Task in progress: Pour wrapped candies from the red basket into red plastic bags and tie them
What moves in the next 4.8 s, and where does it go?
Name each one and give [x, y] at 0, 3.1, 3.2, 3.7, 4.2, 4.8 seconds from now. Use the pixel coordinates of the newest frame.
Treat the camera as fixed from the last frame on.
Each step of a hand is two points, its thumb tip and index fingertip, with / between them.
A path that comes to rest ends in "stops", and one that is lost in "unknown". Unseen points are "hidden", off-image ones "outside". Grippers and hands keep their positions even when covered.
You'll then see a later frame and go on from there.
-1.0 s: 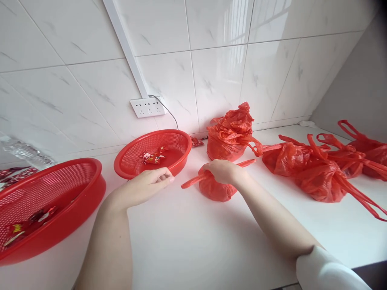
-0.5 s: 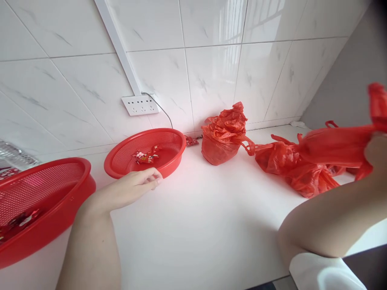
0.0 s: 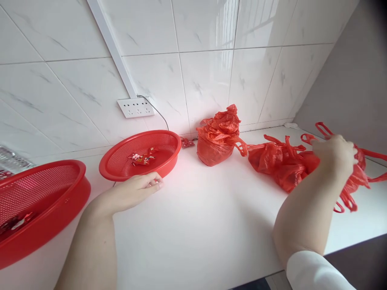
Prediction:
knotted red plastic bag: [354, 171] [304, 176] stops
red plastic bag: hidden [185, 216] [201, 205] [172, 196] [166, 210] [174, 212]
left hand: [161, 184]/[153, 193] [178, 175]/[180, 172] [181, 178]/[182, 175] [171, 171]/[157, 185] [169, 186]/[150, 192] [181, 190]/[182, 199]
right hand: [292, 131]/[290, 129] [189, 147]/[198, 148] [183, 152]/[193, 151] [209, 126]/[212, 129] [183, 190]/[186, 196] [192, 185]/[191, 188]

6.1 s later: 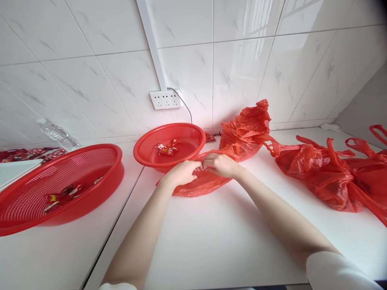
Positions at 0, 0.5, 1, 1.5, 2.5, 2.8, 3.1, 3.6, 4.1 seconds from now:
red plastic bag: [203, 182] [206, 186] [204, 180] [206, 182] [213, 187] stops
red plastic basket: [169, 147] [169, 147] [169, 147] [168, 147] [187, 131] [186, 130] [171, 134] [171, 127] [198, 134]
left hand: [195, 178]/[202, 172] [196, 182]/[203, 183] [189, 187]/[196, 181] [172, 160]/[181, 169] [193, 179]/[198, 173] [191, 179]/[195, 174] [185, 176]/[187, 173] [186, 177]/[189, 169] [196, 183]/[203, 176]
right hand: [208, 169]/[204, 170] [211, 172]/[207, 176] [221, 182]/[206, 168] unknown

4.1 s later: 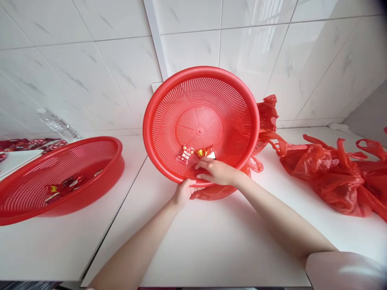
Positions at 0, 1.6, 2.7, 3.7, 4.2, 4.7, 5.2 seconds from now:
red plastic basket: [201, 129] hidden [166, 121] [189, 128] [172, 123] [170, 122] [174, 122]
red and white wrapped candy: [185, 155] [193, 166] hidden hidden hidden hidden hidden
red snack packet: [209, 152] [209, 152] [209, 152] [198, 169] [205, 151] [212, 143] [218, 139]
right hand: [200, 175]/[194, 171] [195, 178]/[187, 160] [217, 161]/[215, 157] [206, 182]/[197, 170] [207, 154]/[220, 162] [211, 144]/[211, 149] [214, 144]/[210, 142]

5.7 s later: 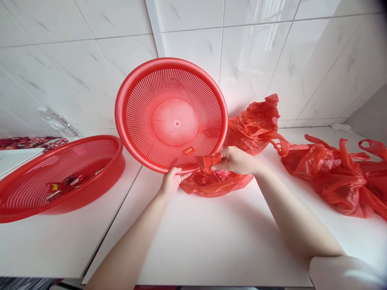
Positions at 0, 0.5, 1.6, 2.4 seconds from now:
red plastic basket: [173, 119] [183, 112] [158, 115] [250, 44]
red plastic basket: [62, 177] [62, 177] [62, 177] [54, 179]
left hand: [182, 168]/[186, 166] [191, 173]/[198, 168] [174, 165]/[176, 162] [134, 170]/[111, 165]
right hand: [214, 167]/[211, 169] [214, 162]/[208, 160] [219, 159]/[205, 142] [272, 121]/[273, 113]

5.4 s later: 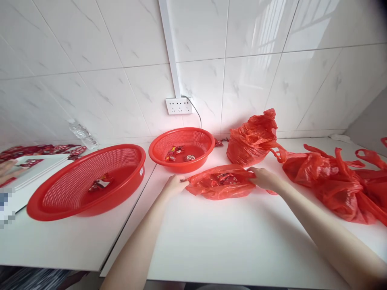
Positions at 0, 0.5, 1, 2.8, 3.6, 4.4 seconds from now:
red plastic bag: [221, 183] [226, 165] [234, 179] [212, 171] [220, 183] [215, 180]
left hand: [188, 183]/[185, 188] [178, 137]/[183, 145] [168, 132]/[175, 139] [200, 143]/[197, 147] [208, 144]/[203, 156] [210, 145]/[206, 156]
right hand: [249, 178]/[247, 175] [285, 111]/[267, 118] [248, 159]/[246, 157] [239, 178]/[235, 172] [227, 151]/[223, 160] [234, 147]/[230, 155]

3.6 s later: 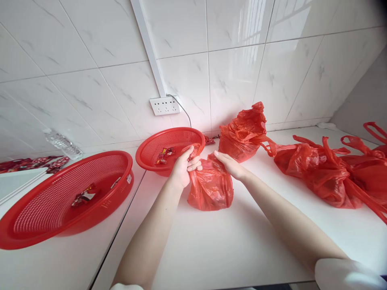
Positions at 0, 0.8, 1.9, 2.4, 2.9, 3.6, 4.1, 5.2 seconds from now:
red plastic bag: [210, 186] [205, 183] [208, 188] [207, 187] [205, 173] [210, 177] [213, 179] [203, 192]
left hand: [195, 145]/[190, 159] [197, 147]/[193, 159] [203, 153]/[210, 161] [198, 147]/[210, 143] [188, 142]/[199, 143] [201, 152]/[211, 150] [199, 149]/[202, 165] [206, 152]/[198, 168]
right hand: [215, 151]/[212, 161] [222, 147]/[219, 154] [231, 142]/[231, 144] [243, 129]/[246, 136] [218, 155]/[224, 160] [210, 170]/[202, 156] [211, 156]/[212, 154] [224, 150]/[229, 151]

